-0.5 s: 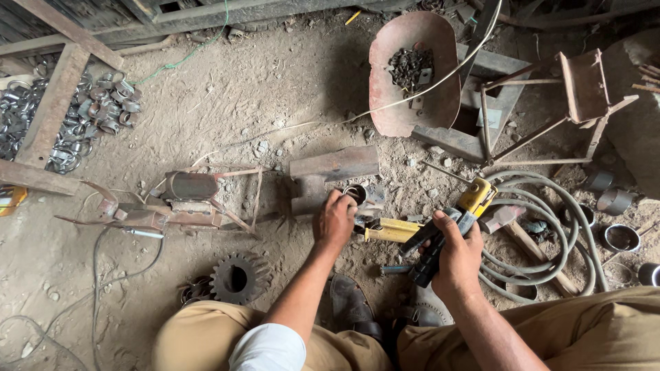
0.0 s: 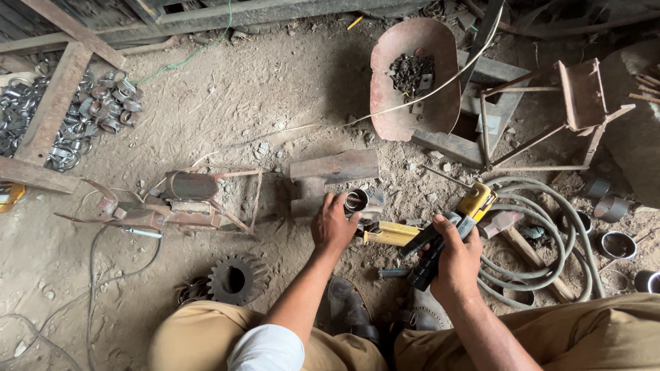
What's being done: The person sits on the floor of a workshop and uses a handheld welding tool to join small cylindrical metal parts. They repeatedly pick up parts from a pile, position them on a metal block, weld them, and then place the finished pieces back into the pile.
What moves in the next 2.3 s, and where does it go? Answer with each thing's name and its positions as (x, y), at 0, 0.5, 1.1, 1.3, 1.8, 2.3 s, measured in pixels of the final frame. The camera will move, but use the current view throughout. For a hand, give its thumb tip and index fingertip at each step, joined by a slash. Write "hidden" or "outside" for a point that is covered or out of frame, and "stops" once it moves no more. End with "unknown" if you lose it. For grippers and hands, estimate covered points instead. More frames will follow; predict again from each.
left hand: (360, 211)/(344, 187) (364, 206)/(335, 177) (368, 210)/(345, 185) (368, 216)/(343, 188) (341, 204)/(342, 195) (342, 201)/(343, 193)

